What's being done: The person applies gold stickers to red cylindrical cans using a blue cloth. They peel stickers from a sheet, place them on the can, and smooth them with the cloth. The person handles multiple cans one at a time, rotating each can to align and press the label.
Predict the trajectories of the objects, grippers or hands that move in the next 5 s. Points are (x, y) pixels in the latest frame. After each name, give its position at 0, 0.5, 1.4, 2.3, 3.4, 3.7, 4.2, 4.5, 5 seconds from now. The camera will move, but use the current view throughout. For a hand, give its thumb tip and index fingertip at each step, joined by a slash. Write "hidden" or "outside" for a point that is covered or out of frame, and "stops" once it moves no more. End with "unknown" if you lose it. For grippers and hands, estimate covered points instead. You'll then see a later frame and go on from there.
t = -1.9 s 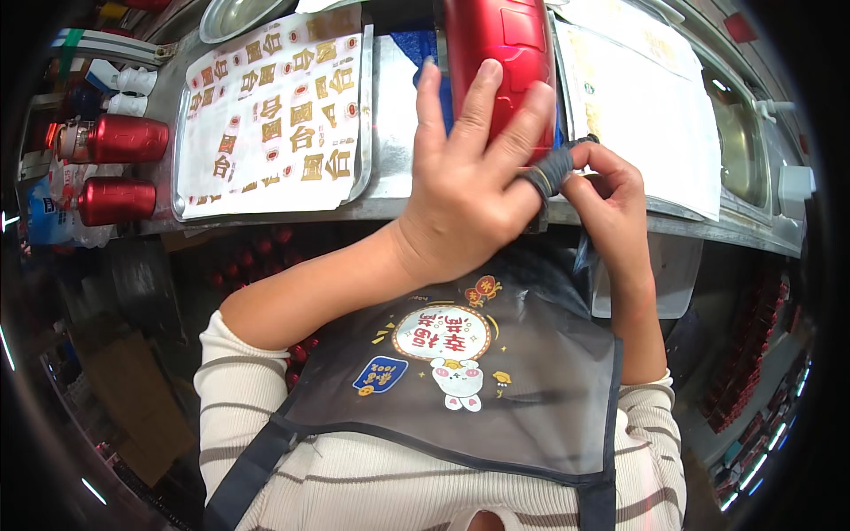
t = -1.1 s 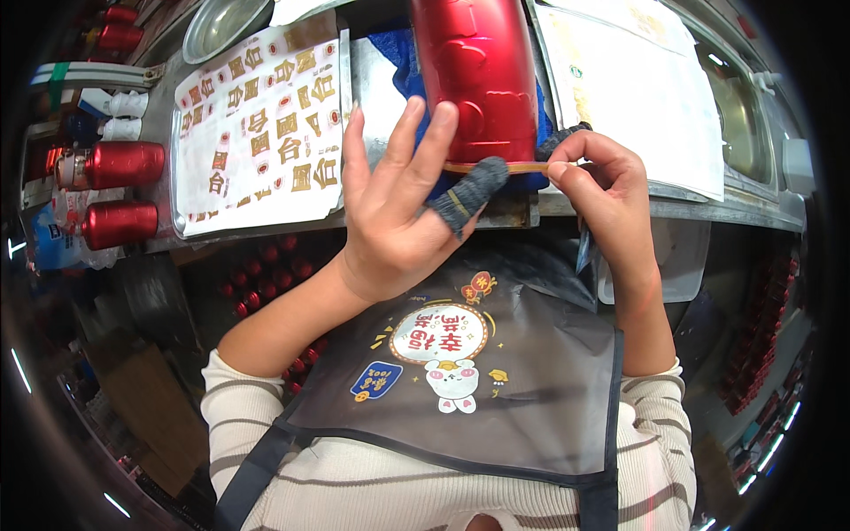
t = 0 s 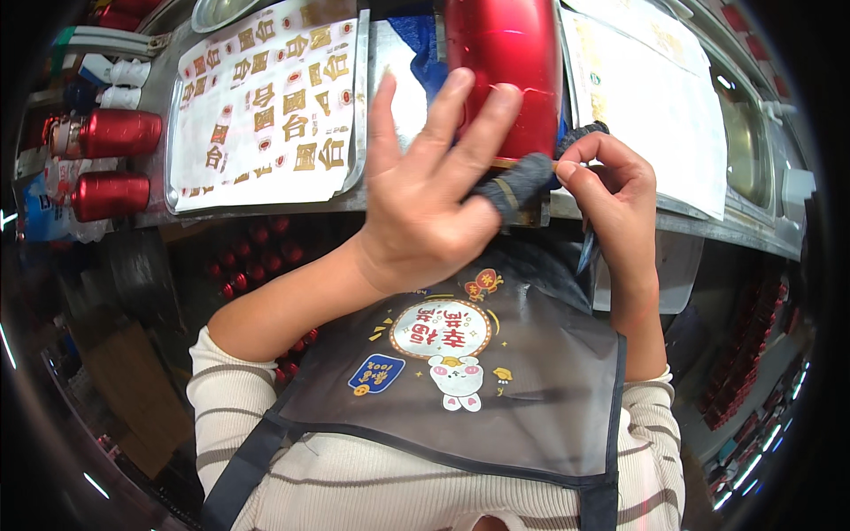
red bottle: (502, 64) (501, 73) (505, 74) (509, 75) (499, 79) (512, 76) (494, 78) (494, 79) (489, 71)
thin gold strip sticker: (505, 162) (512, 166) (512, 158) hidden (521, 163) (544, 164) (516, 164) (526, 164) (503, 161)
dark blue squeegee card: (587, 250) (590, 258) (579, 248) (593, 243) (578, 250) (583, 251) (542, 253) (514, 253) (534, 252)
left hand: (481, 190)/(514, 164) (468, 213)/(448, 158) (504, 169)/(504, 94) (507, 168)/(544, 140) (462, 188)/(484, 162) (499, 165)/(532, 122) (459, 205)/(453, 164) (455, 199)/(461, 166) (454, 194)/(468, 160)
right hand: (563, 168)/(564, 172) (564, 170)/(567, 174) (553, 164)/(552, 165) (567, 160)/(565, 159) (552, 163)/(557, 168) (569, 166)/(568, 165) (493, 152)/(558, 122) (500, 160)/(556, 125) (529, 157)/(555, 125)

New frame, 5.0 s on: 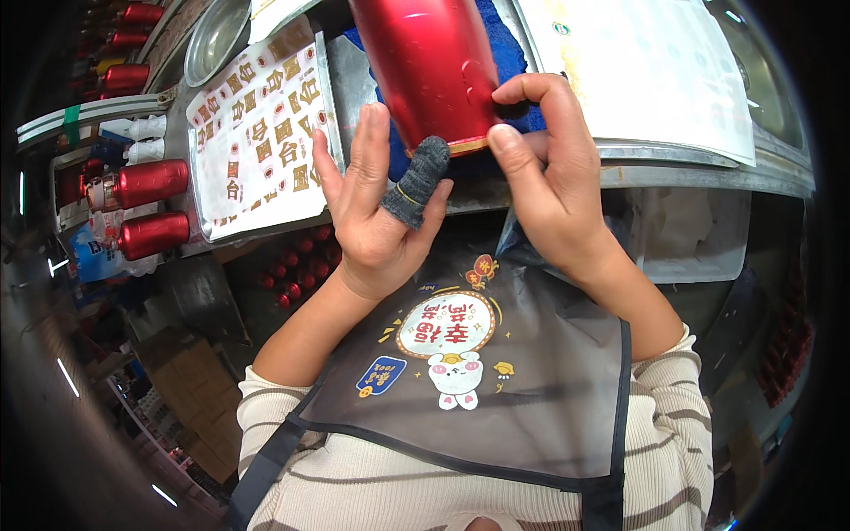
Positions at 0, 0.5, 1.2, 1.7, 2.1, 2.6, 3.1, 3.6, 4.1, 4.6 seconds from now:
red bottle: (425, 60) (421, 59) (414, 60) (394, 50) (401, 57) (429, 49) (452, 54) (447, 68) (449, 59) (448, 51)
thin gold strip sticker: (466, 146) (456, 143) (475, 131) (421, 131) (426, 139) (454, 149) (482, 170) (480, 189) (479, 187) (483, 170)
dark blue squeegee card: (510, 236) (500, 233) (500, 220) (500, 212) hidden hidden hidden (624, 4) (670, 9) (635, 27)
left hand: (434, 188)/(431, 153) (419, 178)/(416, 151) (414, 176)/(413, 146) (416, 165)/(432, 133) (411, 162)/(379, 101) (447, 153)/(410, 79) (471, 176)/(411, 74) (473, 186)/(411, 75) (488, 182)/(384, 59) (483, 188)/(388, 57)
right hand: (485, 136)/(508, 94) (475, 137)/(498, 97) (454, 129)/(485, 88) (493, 122)/(479, 97) (483, 196)/(451, 179) (514, 199)/(489, 176) (558, 151)/(537, 123) outside outside outside

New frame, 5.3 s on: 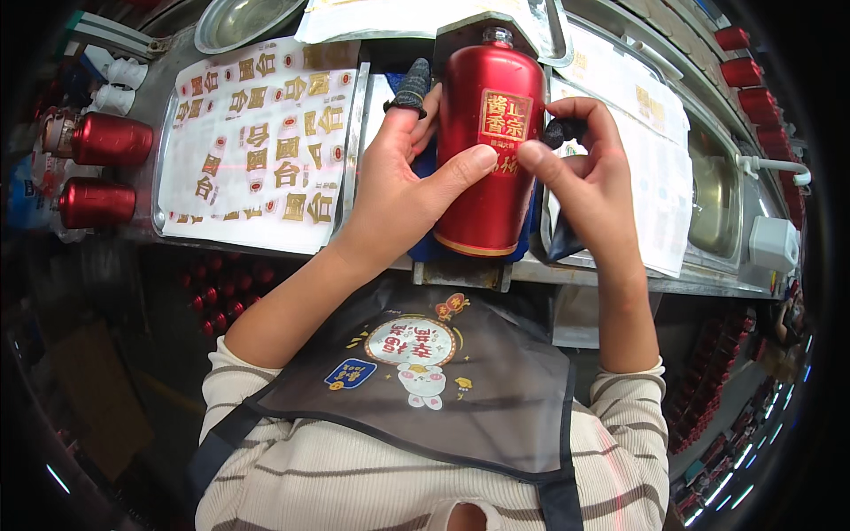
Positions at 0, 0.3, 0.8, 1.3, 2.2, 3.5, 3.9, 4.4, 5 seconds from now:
red bottle: (487, 149) (482, 146) (481, 143) (481, 144) (492, 141) (486, 114) (511, 132) (526, 140) (526, 140)
thin gold strip sticker: (474, 248) (471, 247) (470, 245) (471, 245) (478, 243) (493, 239) (502, 233) (517, 235) (517, 235)
dark blue squeegee card: (563, 239) (551, 243) (547, 242) (576, 204) (543, 30) (542, 239) (531, 258) (603, 247) (597, 249)
left hand: (492, 153)/(452, 121) (485, 155)/(449, 122) (487, 150)/(457, 111) (491, 159)/(455, 86) (432, 130)/(444, 93) (485, 260)/(502, 151) (493, 265)/(483, 142) (216, 131)/(190, 123) (205, 133)/(195, 120)
right hand: (522, 146)/(550, 112) (507, 155)/(548, 111) (509, 150)/(546, 108) (551, 116)/(551, 106) (522, 45)/(504, 29) (540, 175)/(538, 141) (531, 192)/(553, 134) (606, 166)/(603, 129) (594, 171)/(596, 137)

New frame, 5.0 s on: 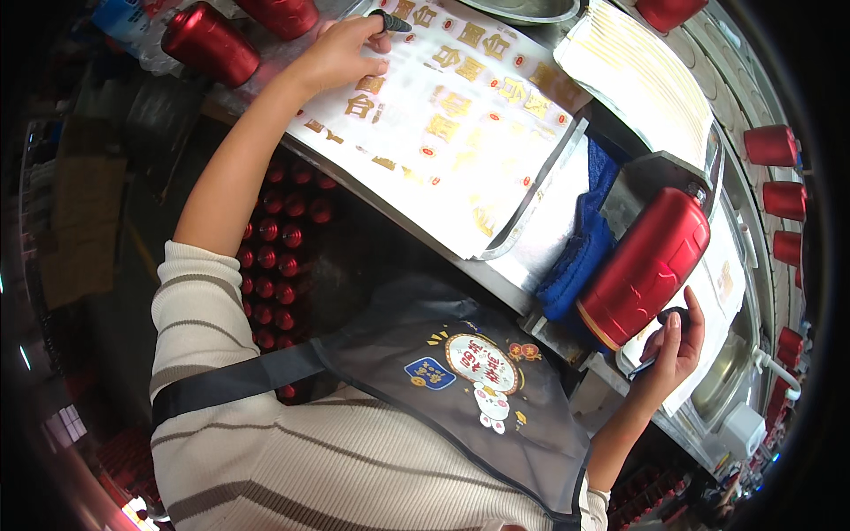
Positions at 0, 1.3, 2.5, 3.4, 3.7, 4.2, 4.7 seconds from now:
red bottle: (645, 265) (617, 237) (627, 257) stops
thin gold strip sticker: (596, 328) (570, 305) (576, 329) (575, 331) stops
dark blue squeegee card: (641, 369) (621, 330) (637, 337) (662, 285) (661, 292) (664, 295) (648, 310)
large gold two-character decal: (365, 96) (653, 242) (656, 255) (653, 256) (652, 258) (651, 264) (646, 262)
left hand: (384, 64)/(381, 45) (697, 215)/(717, 198) (648, 279)/(631, 221) (652, 276)/(647, 221) (648, 284)/(646, 221) (665, 264)/(647, 213) (661, 251)/(646, 194)
right hand: (673, 315)/(686, 291) (650, 269)/(675, 241) (651, 265)/(690, 222) (684, 211)/(685, 202) (682, 213)/(684, 203) (692, 219)/(686, 207) (681, 242)/(689, 219)

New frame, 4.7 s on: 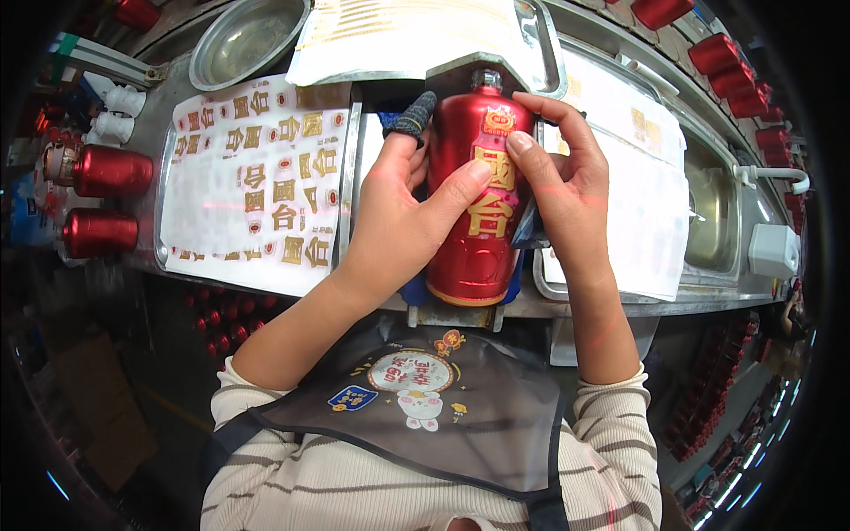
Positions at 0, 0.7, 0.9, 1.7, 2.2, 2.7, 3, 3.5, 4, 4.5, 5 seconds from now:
red bottle: (478, 194) (475, 207) (473, 202) (473, 200) (479, 201) (489, 206) (495, 208) (482, 206) (473, 203) stops
thin gold strip sticker: (466, 300) (462, 309) (461, 303) (461, 300) (463, 302) (477, 308) (481, 313) (472, 303) (458, 302) (465, 298) (458, 299)
dark blue squeegee card: (530, 228) (535, 223) (552, 237) (519, 299) (520, 293) (552, 228) (603, 123) (479, 160) (504, 296) (548, 224) (498, 295)
large gold two-character decal: (493, 183) (489, 195) (487, 183) (487, 179) (493, 180) (499, 191) (506, 199) (488, 210) (481, 184) (473, 182) (485, 195)
left hand: (483, 166)/(449, 120) (504, 115)/(474, 106) (482, 137)/(451, 125) (477, 223)/(434, 187) (485, 231)/(447, 177) (492, 241)/(445, 199) (494, 244)/(443, 208) (459, 224)/(428, 190) (460, 223)/(429, 150) (477, 266)/(477, 210) (477, 208)/(461, 169)
right hand: (514, 137)/(516, 106) (513, 127)/(512, 110) (534, 160)/(528, 133) (498, 221)/(529, 160) (509, 209)/(533, 162) (542, 225)/(568, 181) (569, 125)/(583, 105) (514, 189)/(510, 170) (506, 280)/(517, 262) (555, 212)/(558, 195) (492, 222)/(524, 204)

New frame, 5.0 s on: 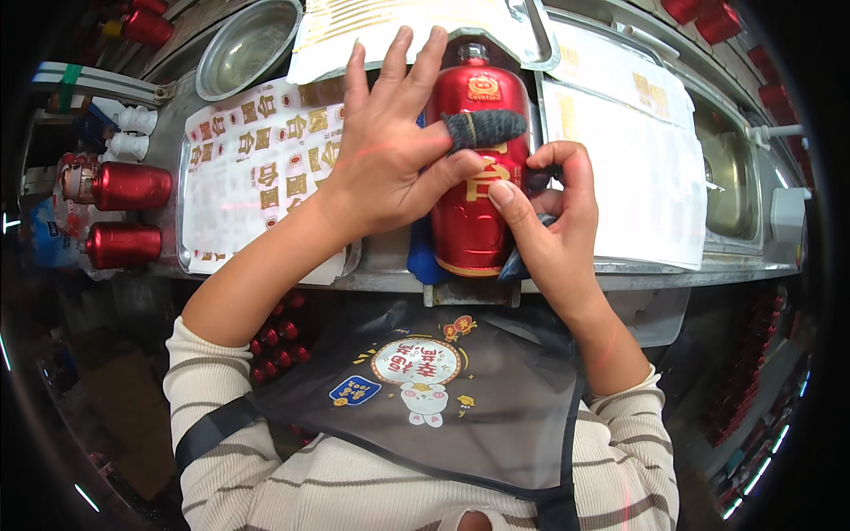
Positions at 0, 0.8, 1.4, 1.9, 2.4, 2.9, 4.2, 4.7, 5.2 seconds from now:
red bottle: (478, 166) (481, 163) (489, 148) (488, 144) (470, 153) (466, 163) (472, 159) stops
thin gold strip sticker: (469, 271) (471, 264) (484, 245) (487, 240) (472, 256) (471, 267) (479, 257) stops
dark blue squeegee card: (513, 263) (512, 257) (576, 138) (497, 200) (534, 206) (633, 225) (716, 248) (658, 257) (578, 268)
large gold two-character decal: (487, 157) (489, 144) (502, 127) (500, 118) (475, 128) (466, 139) (475, 140) stops
wide gold band decal with green emblem: (596, 164) (596, 164) (596, 164) (596, 164) (596, 164) (596, 164) (674, 194) (448, 312) (468, 229)
left hand: (478, 169)/(461, 134) (473, 86)/(464, 97) (475, 169)/(475, 137) (440, 174)/(428, 139) (476, 170)/(440, 132) (428, 175)/(406, 131) (415, 173)/(435, 126) (470, 281)/(468, 248) (425, 189)/(415, 171)
right hand: (496, 182)/(531, 162) (497, 178)/(532, 159) (582, 128)/(596, 88) (528, 211)/(512, 199) (544, 180)/(563, 168) (623, 185)/(616, 174) (703, 180)/(712, 186) (603, 275)/(624, 268) (562, 196)/(572, 205)

